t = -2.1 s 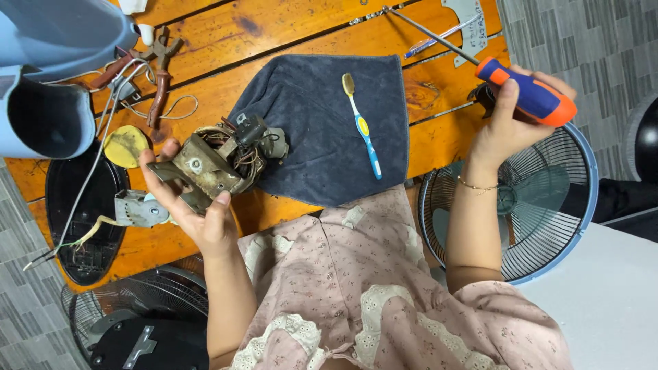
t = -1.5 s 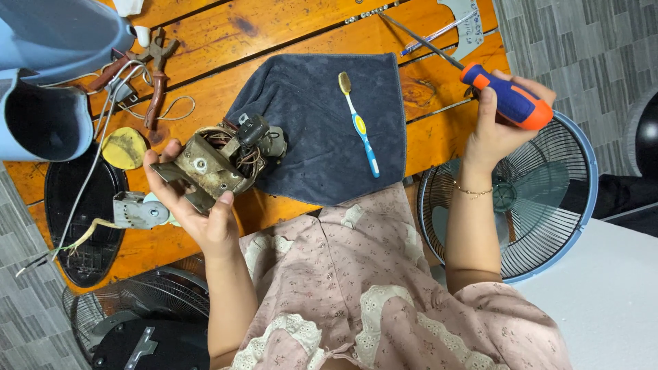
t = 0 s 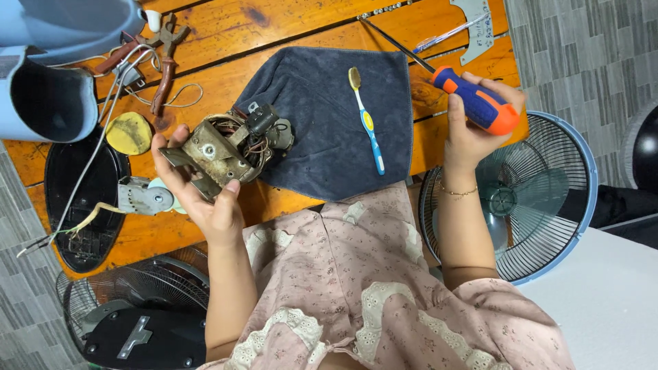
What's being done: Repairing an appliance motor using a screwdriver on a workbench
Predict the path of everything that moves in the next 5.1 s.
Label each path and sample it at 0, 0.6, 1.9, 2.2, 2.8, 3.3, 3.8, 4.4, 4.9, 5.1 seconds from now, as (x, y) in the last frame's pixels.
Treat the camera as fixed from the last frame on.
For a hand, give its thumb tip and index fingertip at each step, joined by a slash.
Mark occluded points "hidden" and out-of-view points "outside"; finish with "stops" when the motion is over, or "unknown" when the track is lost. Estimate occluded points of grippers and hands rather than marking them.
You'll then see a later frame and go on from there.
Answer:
left hand: (242, 177)/(154, 139) (241, 179)/(156, 139) (232, 188)/(178, 143) (235, 186)/(185, 142) (251, 197)/(213, 158) (218, 177)/(147, 136) (226, 175)/(157, 130) (217, 174)/(152, 131) (220, 173)/(159, 128) (219, 176)/(153, 129)
right hand: (453, 91)/(489, 87) (416, 113)/(454, 102) (572, 207)/(553, 175) (542, 194)/(535, 156) (593, 184)/(586, 150) (580, 169)/(593, 161) (507, 85)/(537, 78) (489, 66)/(520, 58) (479, 77)/(509, 69) (486, 81)/(516, 72)

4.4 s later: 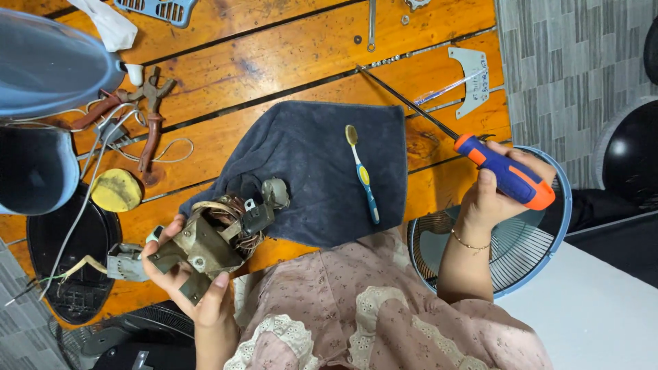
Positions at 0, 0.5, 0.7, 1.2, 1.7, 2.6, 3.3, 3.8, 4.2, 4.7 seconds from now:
left hand: (221, 276)/(152, 241) (225, 276)/(160, 240) (223, 276)/(153, 241) (227, 276)/(158, 242) (240, 266)/(156, 239) (236, 273)/(168, 239) (230, 278)/(159, 248) (232, 281)/(161, 251) (235, 281)/(164, 252) (232, 280)/(160, 248)
right hand: (487, 168)/(516, 159) (476, 175)/(505, 166) (482, 179)/(511, 170) (503, 181)/(532, 178) (489, 173)/(523, 170) (570, 188)/(590, 190) (505, 186)/(533, 181) (507, 184)/(535, 180) (499, 179)/(526, 178) (503, 197)/(532, 196)

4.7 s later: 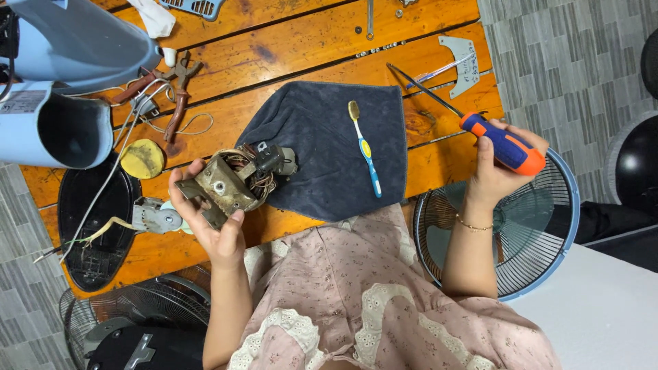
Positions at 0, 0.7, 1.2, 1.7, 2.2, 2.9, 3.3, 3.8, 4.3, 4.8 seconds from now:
small metal screw: hidden hidden hidden hidden hidden hidden hidden (363, 50) (354, 53) (312, 138)
left hand: (237, 211)/(176, 172) (237, 212)/(176, 173) (247, 208)/(176, 171) (248, 208)/(179, 169) (235, 208)/(173, 170) (234, 210)/(173, 172) (239, 211)/(181, 172) (234, 212)/(174, 172) (236, 211)/(177, 173) (239, 202)/(185, 162)
right hand: (486, 135)/(513, 132) (473, 137)/(502, 131) (458, 127)/(491, 123) (464, 115)/(501, 110) (452, 124)/(481, 116) (459, 132)/(489, 126) (451, 124)/(480, 119) (482, 122)/(509, 122) (520, 126)/(525, 125) (517, 147)/(507, 134)

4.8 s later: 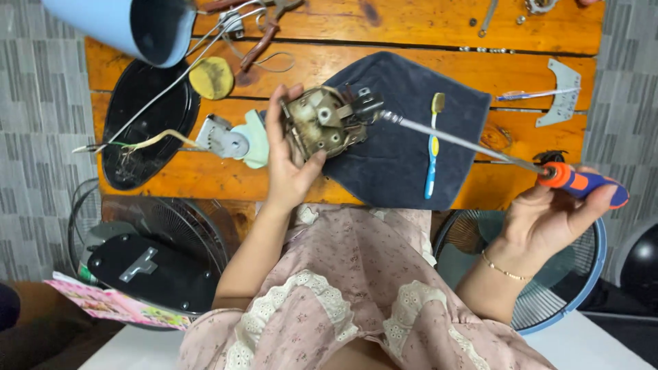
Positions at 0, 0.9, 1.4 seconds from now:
small metal screw: (385, 115) (344, 137) (345, 139)
right hand: (606, 196)/(597, 180) (568, 193)/(556, 173) (569, 194)/(567, 176)

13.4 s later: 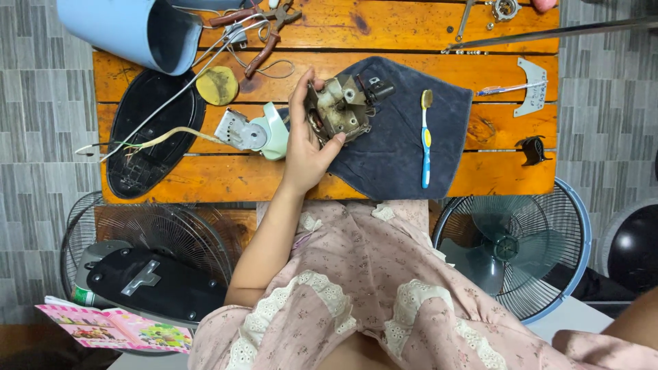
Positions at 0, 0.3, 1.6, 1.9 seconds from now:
left hand: (342, 131)/(309, 75) (338, 130)/(298, 72) (319, 132)/(275, 75) (321, 134)/(276, 77)

